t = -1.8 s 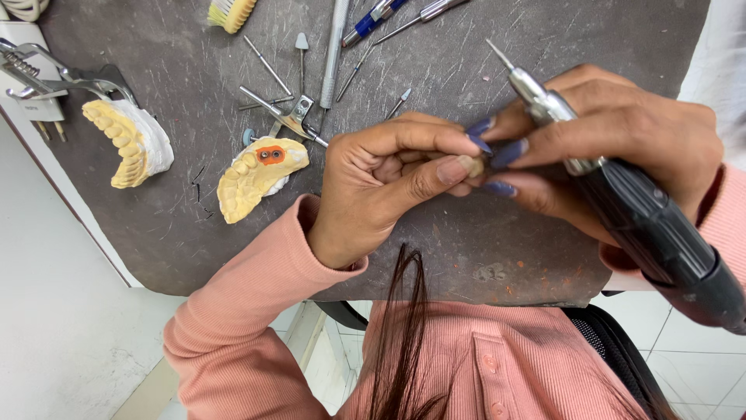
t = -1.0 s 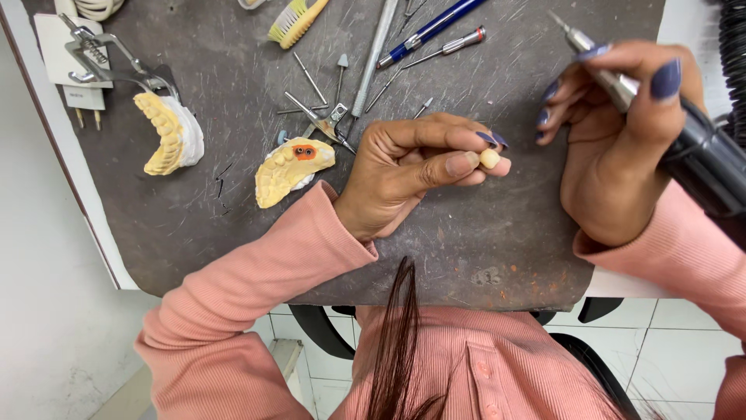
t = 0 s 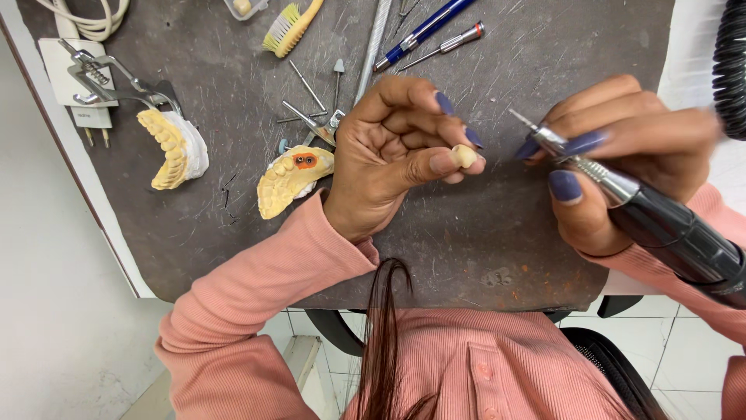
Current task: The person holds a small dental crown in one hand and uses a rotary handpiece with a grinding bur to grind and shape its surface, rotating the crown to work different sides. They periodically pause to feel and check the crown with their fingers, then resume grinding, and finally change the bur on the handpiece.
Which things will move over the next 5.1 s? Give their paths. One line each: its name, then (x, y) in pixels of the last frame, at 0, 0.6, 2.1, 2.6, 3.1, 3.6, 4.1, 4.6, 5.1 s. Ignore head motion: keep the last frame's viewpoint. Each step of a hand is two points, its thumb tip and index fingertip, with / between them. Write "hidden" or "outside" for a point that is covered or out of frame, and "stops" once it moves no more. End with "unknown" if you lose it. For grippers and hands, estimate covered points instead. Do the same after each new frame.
black and silver rotary handpiece: (653, 219) (635, 222) (608, 252) (614, 265) (610, 269) (611, 267) stops
small ivory dental crown: (465, 155) (464, 175) (463, 171) (466, 178) (469, 179) (468, 183) (468, 186) stops
left hand: (442, 160)/(435, 115) (450, 184)/(446, 160) (450, 179)/(432, 127) (452, 182)/(393, 66) (458, 185)/(410, 113) (456, 188)/(413, 128) (455, 190)/(413, 130) (455, 192)/(411, 134) (455, 191)/(410, 141)
right hand: (552, 173)/(603, 136) (540, 190)/(587, 149) (526, 223)/(574, 184) (521, 219)/(549, 179) (520, 228)/(550, 195) (520, 228)/(550, 193) (522, 229)/(543, 194) (514, 237)/(550, 197) (520, 228)/(546, 194)

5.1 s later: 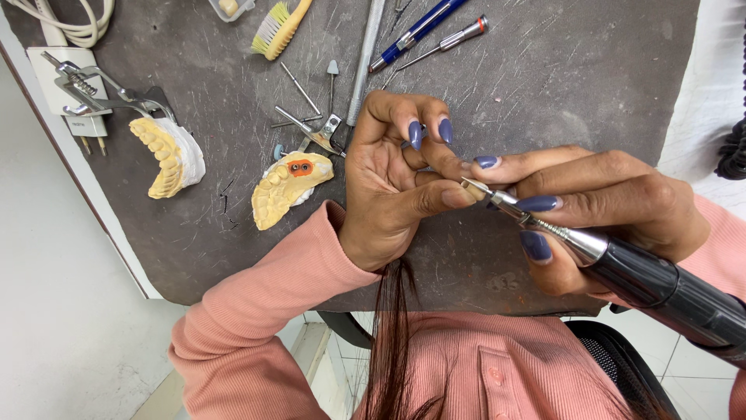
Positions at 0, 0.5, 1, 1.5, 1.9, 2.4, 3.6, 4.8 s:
black and silver rotary handpiece: (629, 273) (630, 266) (639, 278) (633, 276) (627, 280) (630, 280) (646, 270) (641, 269)
left hand: (460, 191)/(412, 139) (458, 189)/(410, 141) (459, 190)/(409, 145) (455, 189)/(411, 148) (453, 190)/(410, 152) (450, 192)/(407, 154) (450, 197)/(413, 170) (448, 197)/(428, 161)
right hand: (528, 230)/(556, 197) (532, 233)/(568, 195) (532, 237)/(527, 225) (531, 236)/(539, 209) (526, 247)/(549, 213) (526, 251)/(554, 214) (551, 251)/(584, 206) (542, 227)/(541, 200)

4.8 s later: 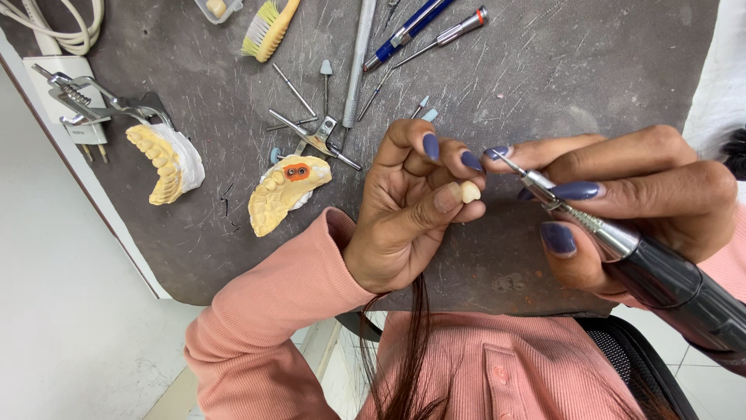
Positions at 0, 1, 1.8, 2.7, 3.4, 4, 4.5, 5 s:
black and silver rotary handpiece: (655, 271) (650, 279) (650, 269) (671, 285) (659, 285) (641, 293) (644, 303) (635, 300)
small ivory dental crown: (469, 191) (463, 189) (463, 205) (486, 222) (474, 209) stops
left hand: (451, 195)/(431, 158) (451, 199)/(427, 164) (449, 203)/(435, 169) (469, 229)/(464, 216) (462, 218)/(448, 188) (458, 213)/(435, 166) (458, 211)/(428, 171) (460, 211)/(426, 167)
right hand: (550, 227)/(549, 198) (542, 246)/(541, 209) (551, 233)/(560, 192) (568, 244)/(599, 202) (554, 253)/(582, 204) (535, 263)/(535, 231) (541, 273)/(534, 239) (535, 268)/(510, 235)

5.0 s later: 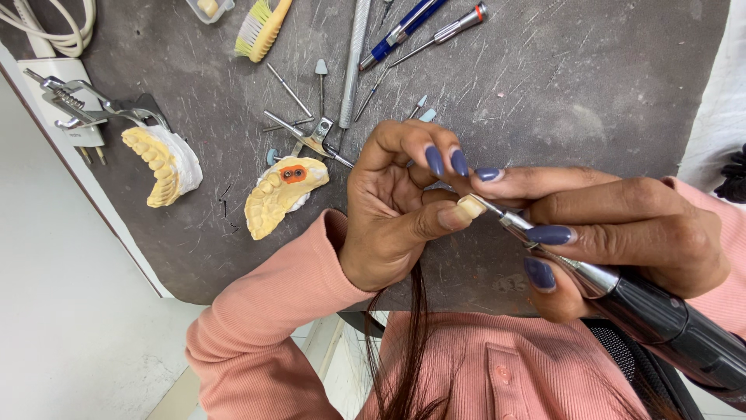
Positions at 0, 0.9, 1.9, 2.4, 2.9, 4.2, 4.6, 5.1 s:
black and silver rotary handpiece: (639, 306) (681, 214) (550, 51) (536, 54) (548, 66) stops
small ivory dental crown: (471, 207) (390, 162) (456, 155) hidden hidden (581, 75) (573, 79) (559, 83)
left hand: (461, 211)/(427, 166) (360, 160)/(392, 156) (430, 162)/(453, 139) (530, 291)/(545, 277) (511, 245)/(497, 191) (127, 114)/(91, 86) (172, 41)/(163, 48) (196, 32)/(187, 34)
right hand: (538, 268)/(512, 235) (612, 164)/(606, 188) (536, 84)/outside (552, 78)/(554, 17) (541, 233)/(541, 206) (580, 94)/(593, 65) (574, 98)/(583, 72) (563, 95)/(561, 71)

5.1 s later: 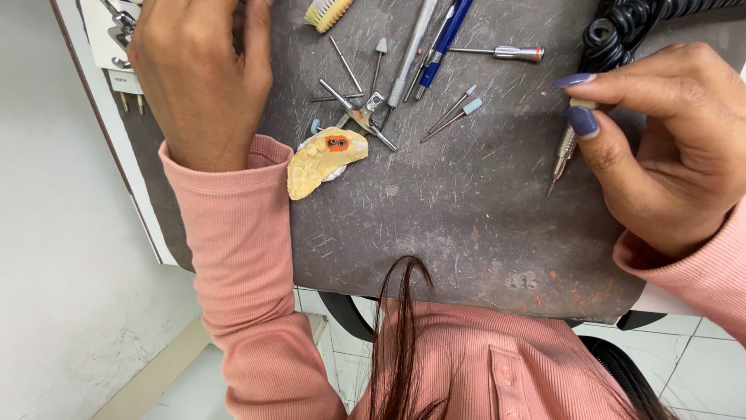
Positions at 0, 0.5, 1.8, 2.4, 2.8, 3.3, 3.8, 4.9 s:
small ivory dental crown: (583, 103) (576, 105) (561, 110) (493, 180) (501, 175) (523, 176) (508, 197) hidden
tiny metal implant abutment: hidden hidden hidden hidden hidden (500, 195) (488, 192) (488, 186)
left hand: (251, 8)/(243, 8) (272, 11)/(244, 4) (284, 15)/(268, 1) (297, 25)/(274, 10) (273, 19)/(271, 7) (467, 215)/(475, 198) (465, 202)/(455, 162) (467, 187)/(480, 144)
right hand: (585, 114)/(587, 91) (584, 122)/(586, 100) (571, 124)/(575, 101) (496, 190)/(498, 165) (502, 181)/(506, 155) (517, 192)/(524, 162) (521, 208)/(512, 178) (514, 199)/(509, 164)

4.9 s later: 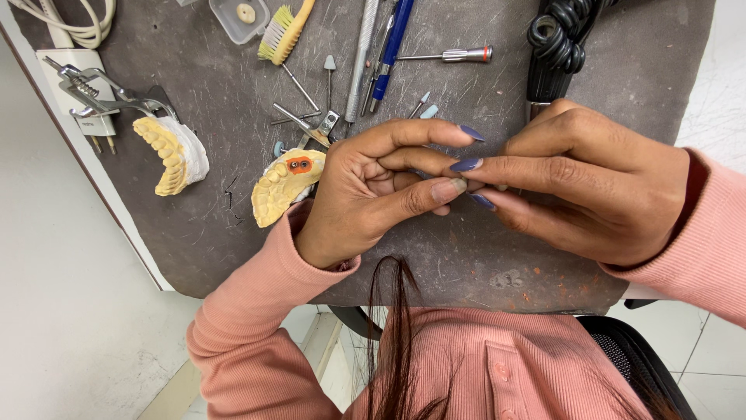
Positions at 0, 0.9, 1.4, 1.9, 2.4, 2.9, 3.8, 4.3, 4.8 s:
small ivory dental crown: hidden hidden (474, 181) hidden hidden hidden hidden hidden (493, 157)
left hand: (444, 187)/(453, 142) (446, 185)/(453, 125) (442, 186)/(453, 132) (448, 191)/(455, 140) (444, 182)/(451, 138) (441, 178)/(424, 141) (441, 172)/(443, 184) (447, 175)/(448, 186) (437, 196)/(435, 194)
right hand: (494, 194)/(481, 162) (493, 194)/(484, 163) (492, 193)/(490, 163) (491, 203)/(481, 172) (487, 206)/(480, 172) (488, 191)/(481, 165) (492, 179)/(495, 153) (494, 184)/(496, 159) (518, 159)/(500, 140)

